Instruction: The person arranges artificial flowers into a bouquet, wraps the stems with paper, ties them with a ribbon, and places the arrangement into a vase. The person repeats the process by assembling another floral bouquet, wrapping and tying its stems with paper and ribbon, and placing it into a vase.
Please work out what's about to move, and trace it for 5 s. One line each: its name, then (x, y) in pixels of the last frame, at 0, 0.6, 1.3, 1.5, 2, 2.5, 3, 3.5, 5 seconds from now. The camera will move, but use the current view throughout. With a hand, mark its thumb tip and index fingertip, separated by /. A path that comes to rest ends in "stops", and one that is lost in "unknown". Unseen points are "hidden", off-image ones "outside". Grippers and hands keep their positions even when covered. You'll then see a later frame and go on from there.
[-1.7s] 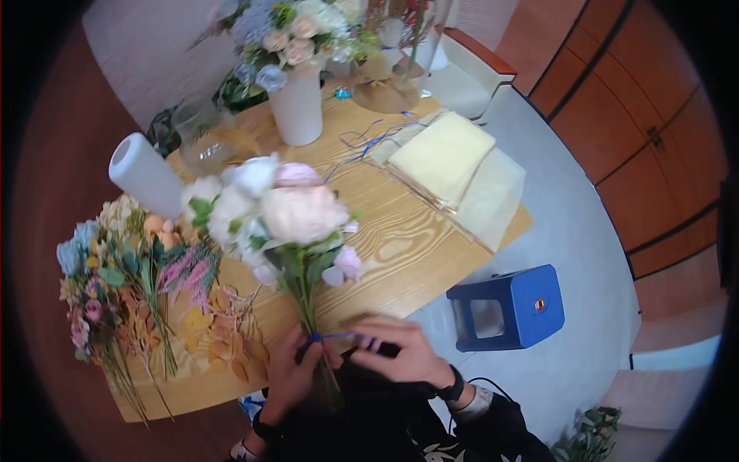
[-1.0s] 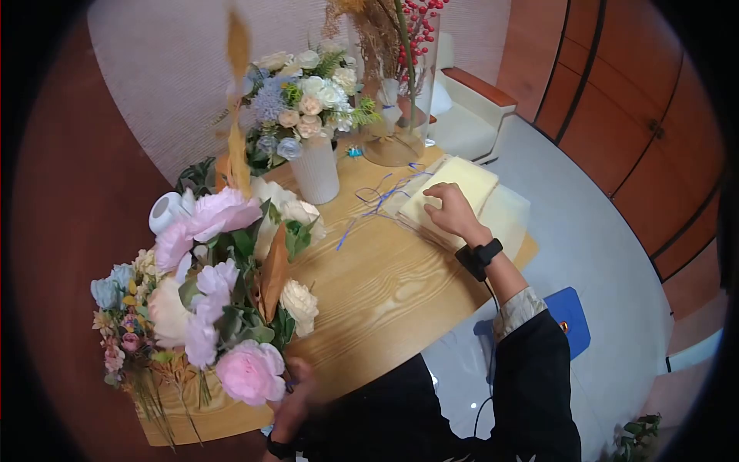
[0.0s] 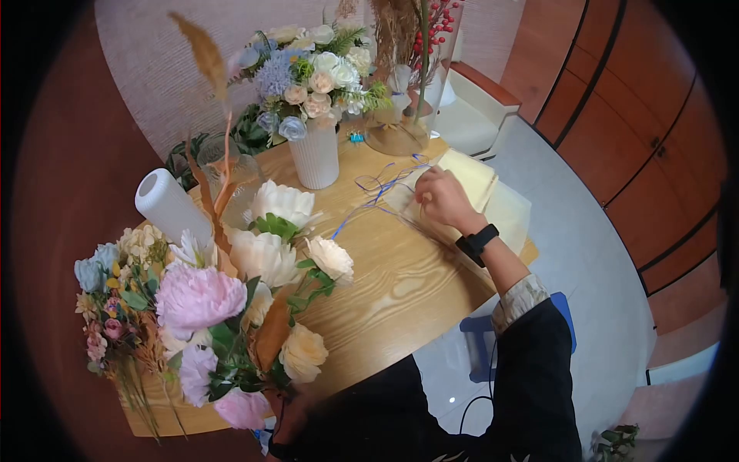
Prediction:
bouquet of white, peach and pink flowers: (242, 303) (234, 305) (211, 325) (221, 326) (220, 321) (456, 264) (488, 291) (450, 297) (453, 315)
pale yellow wrapping paper sheet: (453, 188) (486, 265) (421, 315) (410, 318) (332, 312) (314, 301) (323, 310) (327, 314) (340, 310)
left hand: (302, 393)/(304, 398) (300, 396)/(301, 402) (297, 397)/(290, 397) (303, 398)/(295, 400) (283, 403)/(282, 398) (371, 357)/(362, 335) (378, 379)/(358, 335) (347, 385)/(335, 339) (346, 381)/(353, 369)
right hand: (429, 201)/(424, 202) (564, 202)/(577, 182) (492, 257)/(493, 257) (488, 273)/(495, 275) (416, 338)/(418, 342) (403, 377)/(405, 350) (431, 335)/(426, 325) (402, 333)/(399, 327) (396, 363)/(385, 368)

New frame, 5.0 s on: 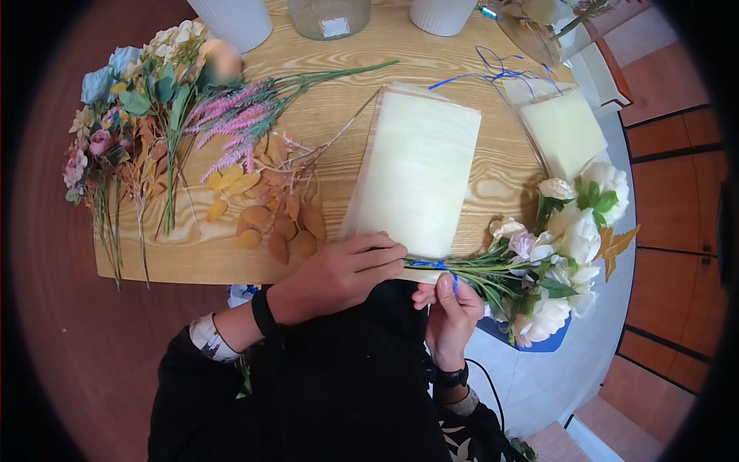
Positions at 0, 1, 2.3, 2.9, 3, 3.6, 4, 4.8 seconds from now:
bouquet of white, peach and pink flowers: (545, 260) (545, 260) (544, 249) (543, 256) (543, 255) (546, 256) (540, 250) (543, 238)
pale yellow wrapping paper sheet: (416, 179) (413, 180) (393, 186) (391, 180) stops
left hand: (377, 275)/(397, 265) (354, 254)/(349, 242) (374, 286)/(395, 266) (383, 278)/(393, 255) (384, 277)/(392, 253) (384, 275)/(388, 256) (374, 275)/(382, 253) (379, 260)/(380, 246)
right hand: (447, 278)/(430, 277) (428, 265)/(431, 257) (428, 251)/(434, 245) (421, 274)/(418, 256) (424, 274)/(422, 255) (427, 277)/(425, 255) (428, 276)/(424, 256) (445, 270)/(422, 241)

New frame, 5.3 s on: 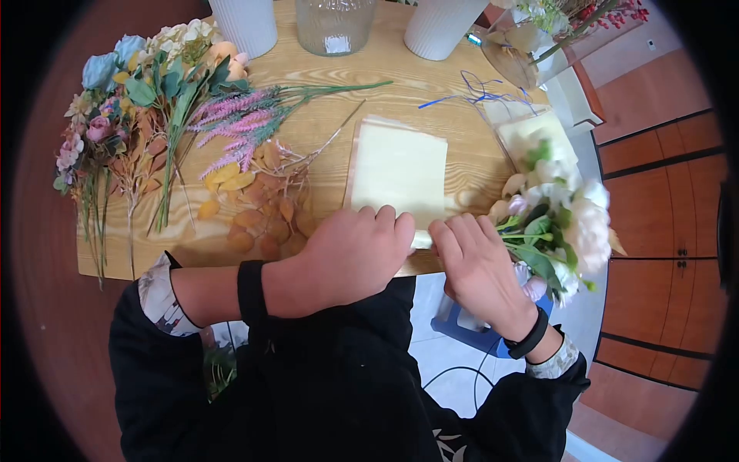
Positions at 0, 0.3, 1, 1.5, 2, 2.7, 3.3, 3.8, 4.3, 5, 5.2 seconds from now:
bouquet of white, peach and pink flowers: (548, 225) (556, 210) (553, 208) (536, 202) (534, 206) (559, 209) (554, 187) (539, 161) (536, 165) (548, 168) (551, 170)
pale yellow wrapping paper sheet: (397, 179) (395, 172) (376, 156) (379, 149) (386, 152) (386, 141) (392, 154) (373, 165) (374, 163) (381, 150) (376, 135)
left hand: (398, 250)/(382, 240) (398, 245)/(380, 227) (365, 225)/(366, 219) (357, 209)/(357, 204) (363, 212)/(361, 204) (363, 204)/(364, 195) (346, 202)/(346, 197) (339, 217)/(342, 214) (348, 216)/(347, 210) (348, 203)/(347, 196) (351, 194)/(351, 186)
right hand: (446, 253)/(442, 235) (445, 241)/(448, 232) (423, 216)/(428, 211) (413, 210)/(416, 206) (409, 211)/(415, 208) (412, 202)/(417, 200) (410, 205)/(416, 200) (405, 201)/(410, 197) (406, 198)/(411, 192) (405, 181)/(412, 179) (411, 177)/(417, 177)

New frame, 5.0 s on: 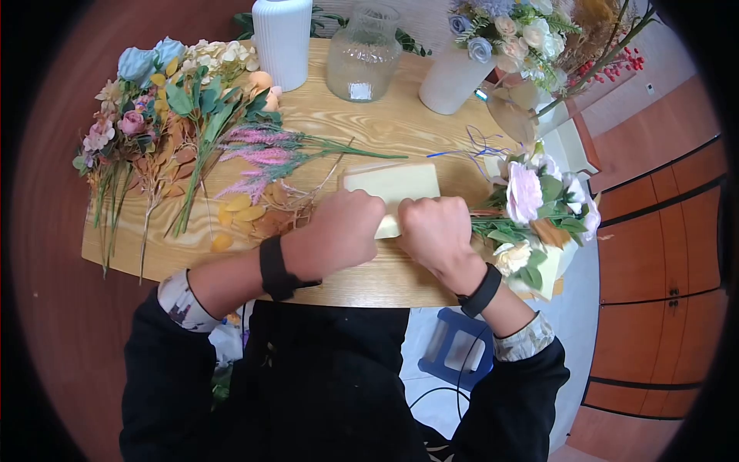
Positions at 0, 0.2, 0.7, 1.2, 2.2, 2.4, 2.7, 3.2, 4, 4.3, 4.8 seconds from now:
bouquet of white, peach and pink flowers: (533, 217) (536, 218) (538, 217) (560, 217) (546, 193) (549, 174) (547, 204) (542, 216) (573, 209) (555, 171) (548, 181)
pale yellow wrapping paper sheet: (393, 194) (391, 181) (386, 173) (384, 171) (402, 191) (393, 225) (401, 208) (396, 215) (400, 218) (396, 225) (394, 230)
left hand: (360, 238)/(360, 231) (364, 230)/(364, 223) (363, 223)/(365, 215) (365, 222)/(367, 214) (371, 228)/(372, 218) (371, 248)/(373, 240) (377, 228)/(375, 216) (374, 225)/(372, 216) (378, 224)/(375, 213) (379, 243)/(378, 235) (378, 252)/(379, 243)

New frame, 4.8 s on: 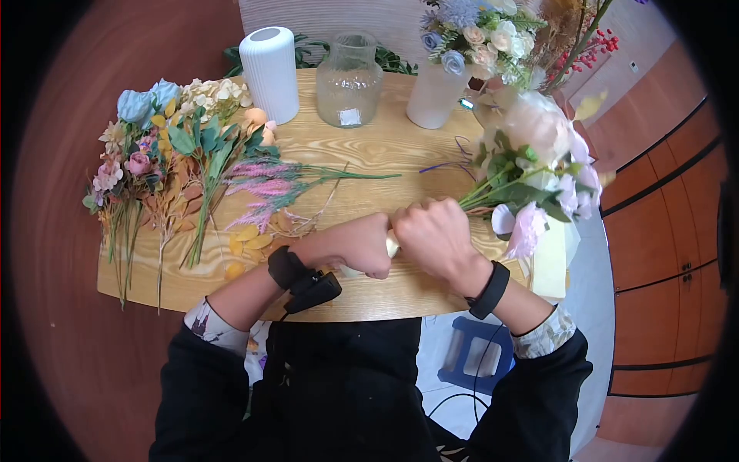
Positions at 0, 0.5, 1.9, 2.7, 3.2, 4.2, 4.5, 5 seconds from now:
bouquet of white, peach and pink flowers: (531, 179) (536, 197) (572, 198) (582, 195) (567, 125) (367, 172) (374, 153) (362, 136)
left hand: (379, 267)/(379, 258) (375, 269)/(374, 267) (381, 270)/(376, 270) (403, 250)/(392, 246) (432, 229)/(422, 218) (415, 229)/(410, 216) (416, 228)/(414, 214) (416, 229)/(414, 220)
right hand: (408, 230)/(411, 233) (411, 230)/(416, 235) (419, 237)/(424, 239) (416, 239)/(423, 237) (410, 227)/(404, 213) (428, 209)/(434, 184) (431, 218)/(449, 186) (434, 206)/(445, 182)

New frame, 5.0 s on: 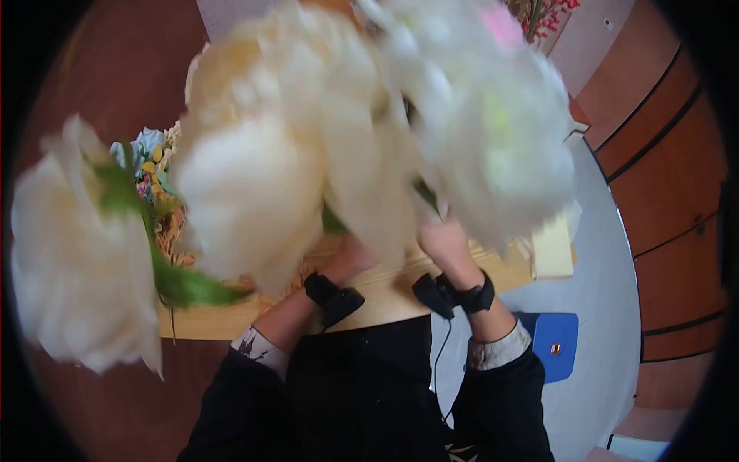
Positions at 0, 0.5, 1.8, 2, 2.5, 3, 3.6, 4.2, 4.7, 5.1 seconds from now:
bouquet of white, peach and pink flowers: (329, 150) (225, 75) (219, 56) (219, 59) (356, 63) (439, 110) (449, 115) (425, 117) (441, 151) (444, 141)
pale yellow wrapping paper sheet: hidden (301, 166) (287, 211) (289, 212) (368, 239) (370, 205) hidden hidden hidden hidden
pale yellow wrapping paper sheet: (552, 245) (535, 213) (537, 208) (530, 198) (531, 192) hidden hidden hidden hidden hidden
left hand: (397, 231)/(395, 222) (368, 230)/(323, 226) (335, 250)/(304, 250) (336, 250)/(305, 248) (391, 276)/(370, 274) (378, 215)/(383, 209) (356, 185)/(354, 183) (364, 192)/(357, 184) (385, 218)/(372, 200) (390, 245)/(391, 222)
right hand: (399, 206)/(407, 180) (538, 243)/(547, 223) (545, 258)/(555, 255) (531, 255)/(544, 245) (440, 273)/(440, 233) (372, 236)/(365, 216) (344, 193)/(345, 184) (343, 191)/(345, 189) (347, 211)/(346, 208) (425, 280)/(420, 275)

